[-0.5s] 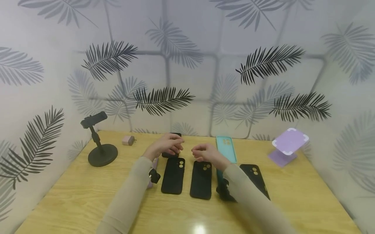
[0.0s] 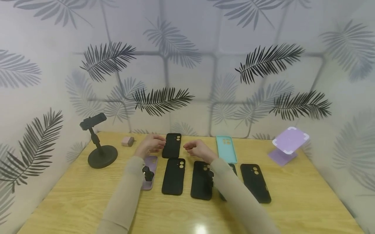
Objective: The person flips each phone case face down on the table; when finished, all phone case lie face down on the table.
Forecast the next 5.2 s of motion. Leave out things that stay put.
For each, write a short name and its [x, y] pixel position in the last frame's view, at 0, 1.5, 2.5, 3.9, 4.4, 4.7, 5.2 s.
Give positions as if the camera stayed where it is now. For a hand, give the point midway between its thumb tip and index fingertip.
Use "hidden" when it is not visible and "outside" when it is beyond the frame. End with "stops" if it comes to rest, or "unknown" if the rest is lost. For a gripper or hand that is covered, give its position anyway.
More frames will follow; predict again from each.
left hand: [168, 139] [176, 138] [173, 139] [157, 144] [145, 154] [145, 159] [144, 158]
right hand: [187, 147] [178, 141] [184, 145] [171, 154] [160, 166] stops

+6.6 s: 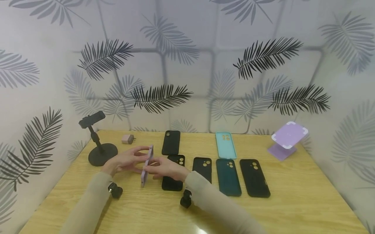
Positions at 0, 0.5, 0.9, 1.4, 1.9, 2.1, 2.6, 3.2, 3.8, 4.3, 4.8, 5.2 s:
lavender phone case: [147, 166] [149, 166] [148, 167] [146, 170] [145, 171] [145, 171] [146, 174] stops
left hand: [154, 150] [155, 153] [152, 155] [149, 156] [147, 156] [147, 157] [147, 154] [160, 153] [168, 156] [169, 154] [172, 150] [173, 149]
right hand: [149, 161] [156, 156] [158, 159] [158, 161] [159, 162] [159, 164] [165, 159] [182, 158] [186, 161] [186, 161] [182, 162] [178, 161]

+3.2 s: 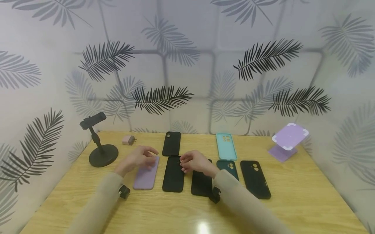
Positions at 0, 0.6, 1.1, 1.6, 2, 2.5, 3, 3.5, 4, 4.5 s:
left hand: [160, 154] [168, 157] [170, 155] [172, 151] [174, 150] [176, 152] [176, 156] [172, 156] [172, 155] [178, 147]
right hand: [183, 159] [187, 162] [186, 162] [182, 164] [178, 162] [174, 161] [180, 156] [184, 160] [185, 162] [194, 158]

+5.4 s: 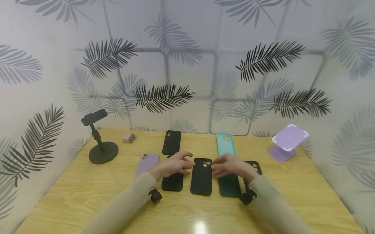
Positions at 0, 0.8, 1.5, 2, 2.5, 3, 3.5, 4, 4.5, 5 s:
left hand: [194, 156] [195, 152] [198, 150] [200, 151] [199, 154] [197, 153] [195, 153] [204, 147] [213, 142] [217, 143]
right hand: [211, 161] [206, 161] [200, 162] [199, 160] [206, 157] [209, 161] [209, 163] [214, 155] [227, 147] [233, 146]

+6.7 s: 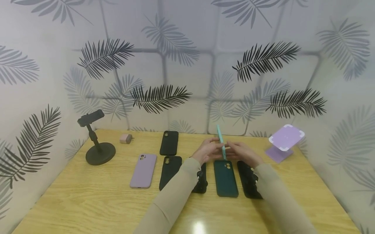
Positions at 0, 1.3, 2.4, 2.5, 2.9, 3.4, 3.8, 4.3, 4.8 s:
left hand: [220, 140] [216, 143] [216, 143] [216, 144] [215, 143] [213, 147] [213, 151] [215, 156] [216, 154]
right hand: [223, 142] [230, 145] [232, 148] [232, 147] [234, 146] [231, 155] [230, 163] [229, 165] [228, 164]

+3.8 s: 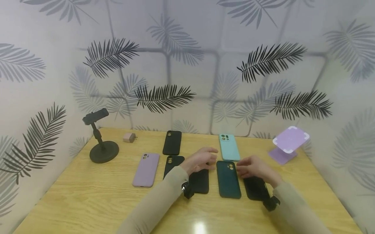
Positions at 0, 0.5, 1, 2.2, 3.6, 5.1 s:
left hand: [216, 152] [218, 156] [219, 154] [222, 156] [219, 156] [237, 164]
right hand: [233, 164] [232, 166] [231, 165] [225, 161] [232, 167] [254, 167]

